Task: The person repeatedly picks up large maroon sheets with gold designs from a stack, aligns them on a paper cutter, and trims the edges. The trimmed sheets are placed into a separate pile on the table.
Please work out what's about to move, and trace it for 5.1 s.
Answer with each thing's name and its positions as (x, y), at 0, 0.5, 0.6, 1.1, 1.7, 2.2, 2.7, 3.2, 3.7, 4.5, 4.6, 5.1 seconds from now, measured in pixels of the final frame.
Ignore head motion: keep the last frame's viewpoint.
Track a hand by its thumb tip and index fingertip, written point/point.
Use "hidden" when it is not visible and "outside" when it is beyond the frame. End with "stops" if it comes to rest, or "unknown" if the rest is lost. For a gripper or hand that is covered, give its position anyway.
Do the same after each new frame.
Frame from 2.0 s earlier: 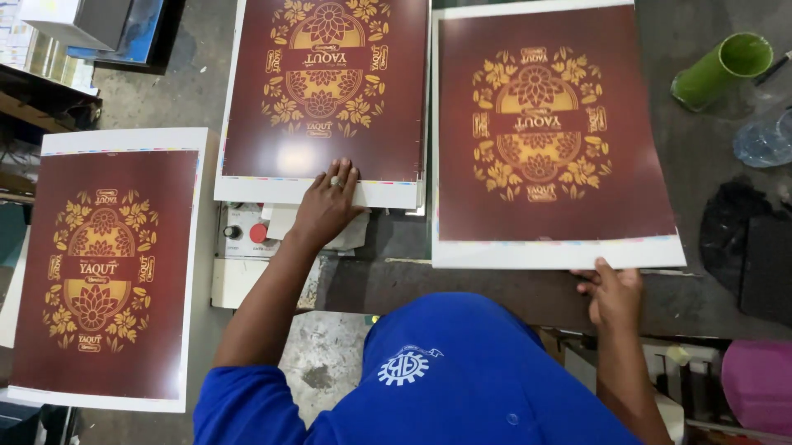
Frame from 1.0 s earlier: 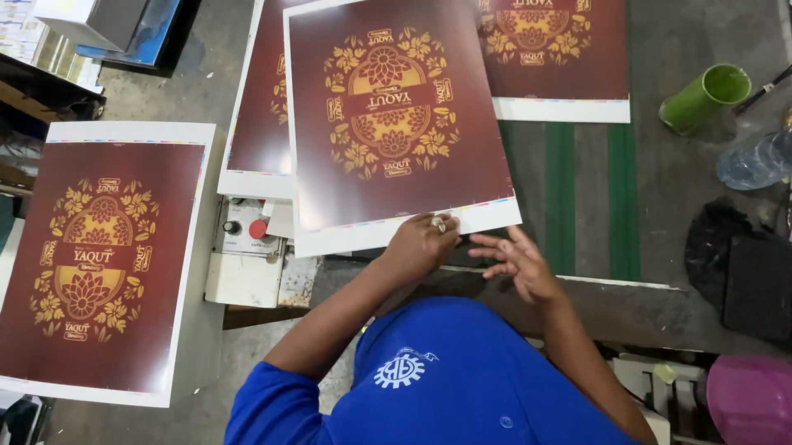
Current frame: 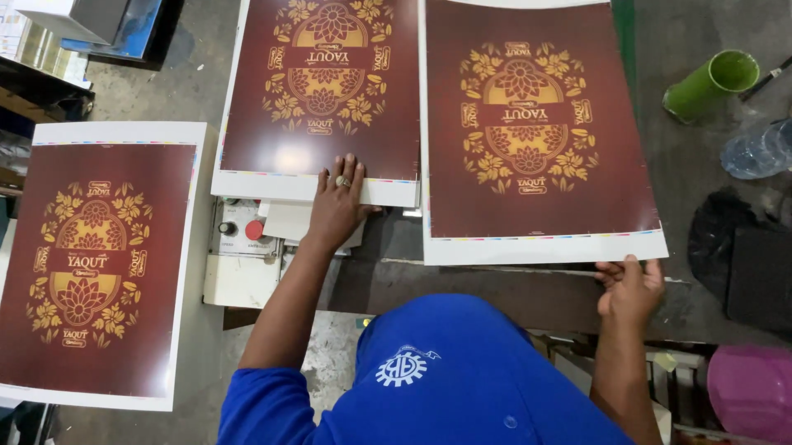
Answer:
maroon sheet with gold design: (527, 117) (526, 119) (528, 116) (540, 73) outside outside outside hidden hidden hidden hidden hidden
maroon sheet with gold design: (328, 64) (331, 69) (330, 68) (331, 67) (331, 36) (389, 15) (539, 34) outside outside outside outside hidden
maroon sheet with gold design: hidden hidden hidden hidden hidden (255, 42) (255, 42) (327, 35) (376, 51) (545, 93) (549, 88) (530, 40)
maroon sheet with gold design: hidden hidden hidden hidden hidden hidden hidden hidden (258, 70) (258, 70) (334, 49) (340, 31)
left hand: (380, 209)/(358, 164) (356, 190)/(355, 180) (347, 182)/(346, 179) (358, 207)/(353, 196) (342, 193)/(347, 177) (457, 178)/(456, 156) (383, 195)/(367, 152) (363, 175)/(364, 163) (453, 204)/(452, 186) (385, 202)/(374, 167) (380, 197)/(375, 171) (370, 174)/(368, 162)
right hand: (630, 254)/(632, 240) (628, 249)/(631, 237) (628, 247)/(630, 236) (614, 204)/(624, 191) (598, 27)/(598, 20) (475, 185)/(462, 179) (620, 168)/(625, 153) (595, 93)/(592, 90) (488, 202)/(482, 190) (644, 212)/(649, 201) (642, 210)/(648, 201) (604, 164)/(607, 157)

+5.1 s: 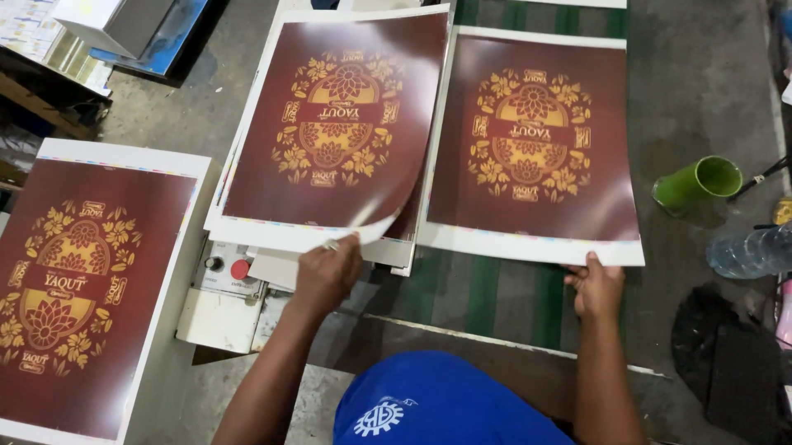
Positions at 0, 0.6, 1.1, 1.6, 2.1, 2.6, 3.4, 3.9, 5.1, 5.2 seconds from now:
maroon sheet with gold design: (530, 133) (534, 24) outside outside hidden hidden hidden hidden hidden hidden
maroon sheet with gold design: (339, 117) (354, 88) (367, 76) (492, 125) (537, 125) (531, 42) (595, 59) hidden hidden hidden
maroon sheet with gold design: hidden (251, 111) (251, 111) (251, 111) (333, 97) (340, 90) (487, 162) (532, 168) (608, 166) (608, 166)
maroon sheet with gold design: hidden hidden hidden hidden hidden hidden (333, 112) (333, 112) (474, 185) (513, 201)
left hand: (354, 248)/(353, 237) (377, 251)/(380, 233) (391, 232)/(395, 210) (396, 250)/(389, 211) (346, 241)/(358, 220) (351, 233)/(350, 224) (383, 267)/(375, 231) (351, 255)/(357, 233) (384, 284)/(378, 241) (365, 275)/(362, 232)
right hand: (591, 253)/(594, 245) (584, 123)/(583, 121) (509, 181)/(504, 170) (569, 259)/(571, 251) (604, 251)/(610, 243) (594, 149)/(586, 149) (573, 289)/(586, 278) (605, 293)/(606, 287) (557, 318)/(561, 305) (591, 337)/(599, 323)

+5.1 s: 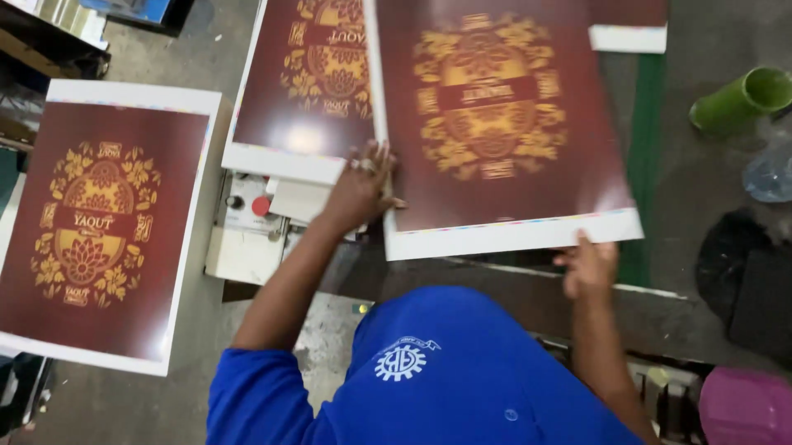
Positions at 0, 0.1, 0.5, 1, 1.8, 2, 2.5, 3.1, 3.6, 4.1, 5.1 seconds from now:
maroon sheet with gold design: (489, 94) (531, 105) (579, 146) (561, 92) (632, 85) hidden hidden hidden hidden hidden hidden
maroon sheet with gold design: (319, 52) (319, 52) (351, 100) (356, 82) (491, 137) (556, 161) (569, 168) (565, 110) hidden hidden hidden
maroon sheet with gold design: hidden hidden hidden hidden (354, 103) (354, 103) (370, 91) (372, 126) (514, 157) (596, 202) (569, 94)
maroon sheet with gold design: hidden hidden hidden hidden hidden hidden hidden hidden (338, 174) (338, 174) (371, 67)
left hand: (401, 206)/(392, 162) (382, 200)/(375, 156) (361, 170)/(364, 157) (356, 187)/(361, 175) (407, 205)/(399, 168) (388, 198)/(379, 156) (369, 179)/(368, 176) (385, 198)/(388, 189) (421, 204)/(419, 175) (382, 179)/(393, 160) (373, 160)/(374, 159)
right hand: (577, 231)/(582, 220) (613, 248)/(621, 234) (650, 283)/(653, 276) (620, 189)/(613, 185) (583, 264)/(589, 254) (639, 299)/(648, 286) (633, 301)/(639, 291) (563, 243)/(558, 233) (598, 281)/(612, 267) (668, 355)/(675, 347) (618, 213)/(621, 206)

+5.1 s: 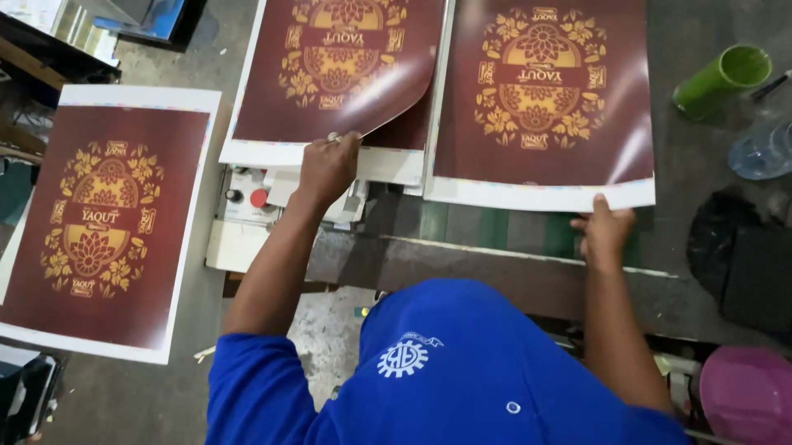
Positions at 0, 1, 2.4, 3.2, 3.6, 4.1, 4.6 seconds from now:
maroon sheet with gold design: (540, 77) (619, 11) hidden hidden hidden hidden hidden
maroon sheet with gold design: (342, 43) (498, 115) (544, 40) hidden hidden hidden hidden
maroon sheet with gold design: hidden (324, 48) (369, 80) (545, 126) (592, 142) (625, 146) (563, 48)
maroon sheet with gold design: hidden hidden (256, 83) (256, 83) (348, 50) (340, 51) (339, 17)
left hand: (356, 144)/(357, 143) (400, 180)/(377, 136) (410, 216)/(414, 195) (400, 183)/(378, 145) (385, 189)/(379, 151) (350, 159)/(349, 156) (357, 170)/(361, 153)
right hand: (600, 194)/(603, 188) (604, 243)/(612, 231) (531, 231)/(533, 210) (640, 271)/(648, 259) (676, 294)/(686, 285) (689, 315)/(701, 305) (630, 174)/(637, 164)

